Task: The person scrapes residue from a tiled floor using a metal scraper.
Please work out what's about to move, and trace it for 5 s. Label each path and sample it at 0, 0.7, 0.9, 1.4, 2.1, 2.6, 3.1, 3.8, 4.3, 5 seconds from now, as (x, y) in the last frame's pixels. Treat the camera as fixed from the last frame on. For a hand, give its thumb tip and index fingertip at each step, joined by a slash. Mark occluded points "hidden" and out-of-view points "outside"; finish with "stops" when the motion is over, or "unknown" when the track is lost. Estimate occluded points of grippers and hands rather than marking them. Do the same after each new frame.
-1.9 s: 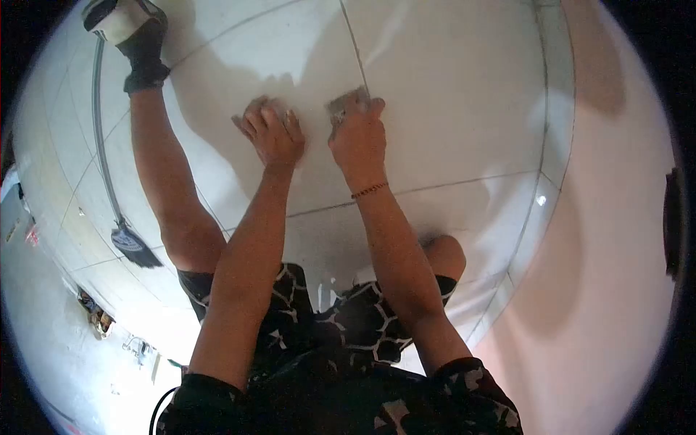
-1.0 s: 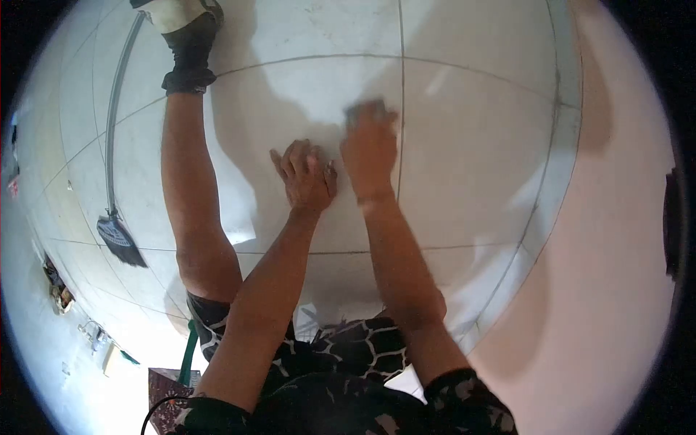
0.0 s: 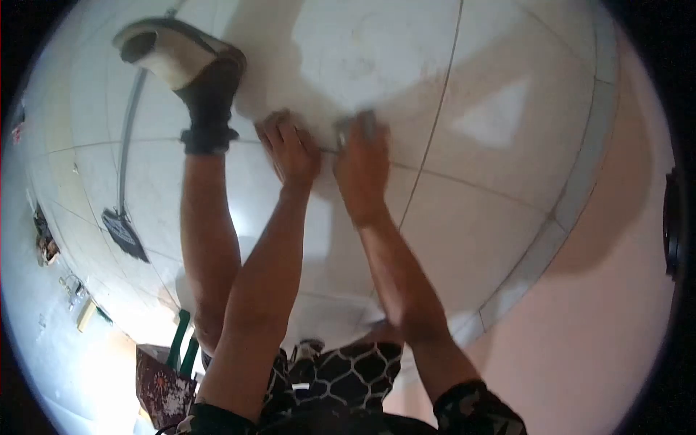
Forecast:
metal scraper: (355, 124) (407, 41) (418, 115) (428, 153) (454, 113) (457, 110) (465, 102) (450, 125) (456, 115) (454, 122)
right hand: (349, 139)/(357, 116) (403, 142)/(414, 127) (408, 121)/(423, 103) (420, 147)/(436, 126) (442, 127)/(464, 108) (445, 122)/(466, 111) (457, 114)/(473, 104) (435, 134)/(460, 122) (441, 123)/(467, 109) (439, 132)/(466, 117)

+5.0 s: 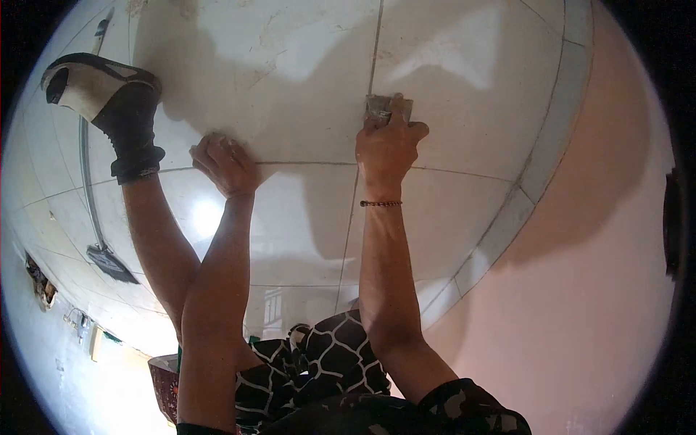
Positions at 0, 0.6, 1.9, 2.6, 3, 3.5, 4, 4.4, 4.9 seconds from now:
metal scraper: (387, 108) (391, 103) (349, 113) (346, 105) (351, 103) (353, 88) (356, 75) (397, 107) (404, 83)
right hand: (371, 122)/(401, 100) (379, 115)/(406, 94) (345, 141)/(363, 105) (345, 133)/(362, 97) (351, 134)/(367, 99) (357, 110)/(368, 82) (360, 104)/(374, 71) (393, 131)/(409, 105) (391, 91)/(412, 76)

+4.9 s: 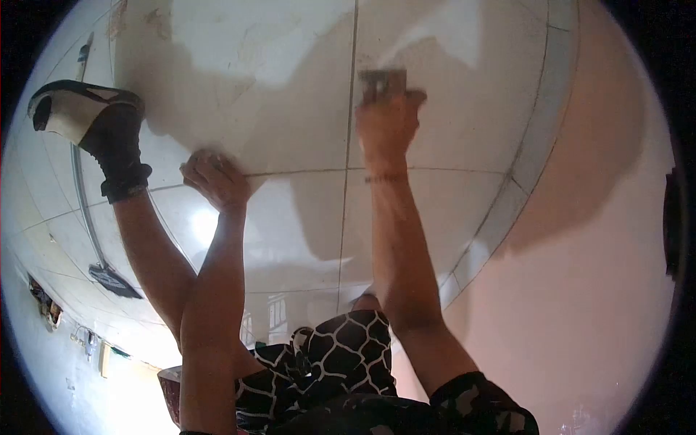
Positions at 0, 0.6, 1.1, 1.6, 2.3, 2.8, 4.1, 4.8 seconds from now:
metal scraper: (383, 82) (388, 23) (428, 73) (409, 98) (437, 39) (404, 183) (443, 208) (470, 151)
right hand: (370, 91)/(390, 73) (376, 43)/(399, 35) (414, 75)/(429, 76) (398, 82)/(410, 72) (423, 49)/(431, 54) (394, 193)/(417, 180) (435, 212)/(450, 204) (458, 159)/(480, 148)

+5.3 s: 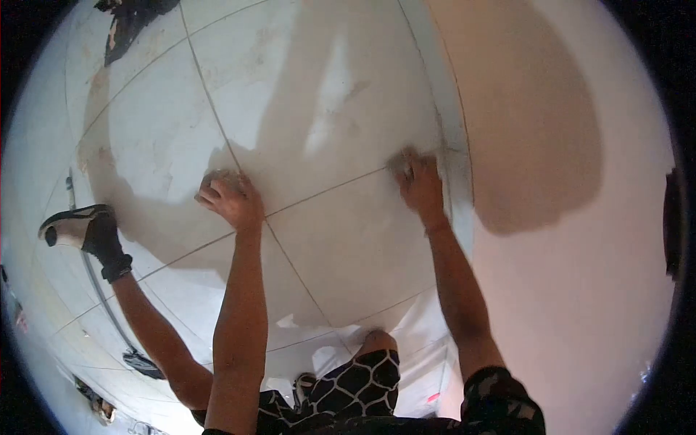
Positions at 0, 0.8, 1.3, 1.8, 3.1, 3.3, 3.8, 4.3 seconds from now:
metal scraper: (403, 161) (384, 118) (367, 81) (363, 60) (352, 26) (350, 46) (300, 54) (302, 48)
left hand: (238, 175)/(220, 174) (246, 172)/(223, 177) (241, 185)/(225, 188) (237, 186)/(219, 187) (236, 189)/(222, 191) (238, 190)/(223, 192) stops
right hand: (394, 166)/(405, 148) (376, 126)/(391, 118) (359, 94)/(375, 80) (354, 66)/(370, 52) (341, 35)/(357, 26) (344, 52)/(359, 38) (290, 59)/(310, 52) (290, 56)/(307, 41)

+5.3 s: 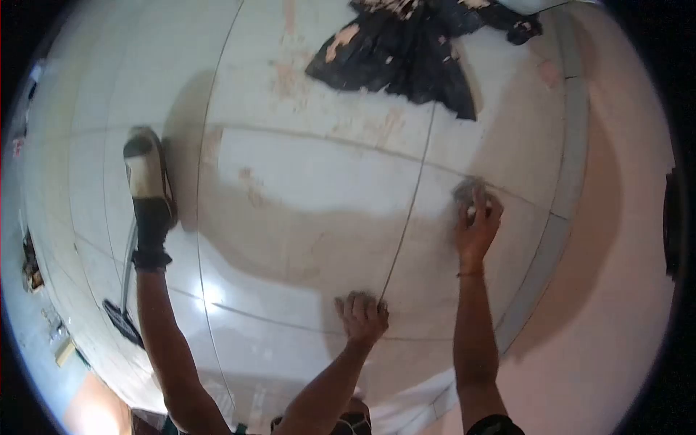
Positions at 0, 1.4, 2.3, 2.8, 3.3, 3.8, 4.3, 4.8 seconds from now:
metal scraper: (469, 192) (477, 205) (478, 204) (480, 191) (337, 285) (335, 267) (316, 306) (290, 295)
left hand: (382, 303)/(371, 299) (433, 167)/(431, 157) (279, 303)/(228, 251) stops
right hand: (459, 203)/(476, 187) (470, 207)/(490, 202) (466, 228)/(488, 209) (466, 199)/(483, 196) (345, 303)/(341, 277) (326, 279)/(339, 255) (311, 315)/(317, 291) (287, 312)/(294, 286)

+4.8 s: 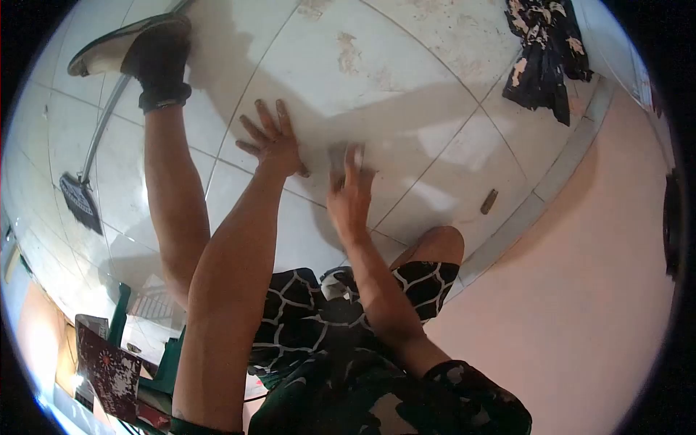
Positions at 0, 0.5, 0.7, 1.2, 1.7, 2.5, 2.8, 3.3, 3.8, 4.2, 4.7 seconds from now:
metal scraper: (345, 156) (400, 183) (427, 137) (452, 128) (447, 137) (459, 133) (474, 80) (435, 4) (426, 28) outside (400, 0)
left hand: (306, 172)/(277, 102) (306, 171)/(278, 103) (308, 169)/(280, 101) (304, 169)/(277, 103) (305, 171)/(276, 102) (304, 174)/(272, 106) (305, 177)/(270, 108) (336, 112)/(260, 82) (334, 119)/(258, 88) stops
right hand: (334, 172)/(353, 147) (391, 182)/(409, 161) (417, 147)/(435, 130) (441, 132)/(456, 120) (442, 139)/(456, 128) (448, 146)/(466, 127) (467, 88)/(479, 71) (430, 19)/outside (418, 40)/(431, 28) outside (386, 10)/outside

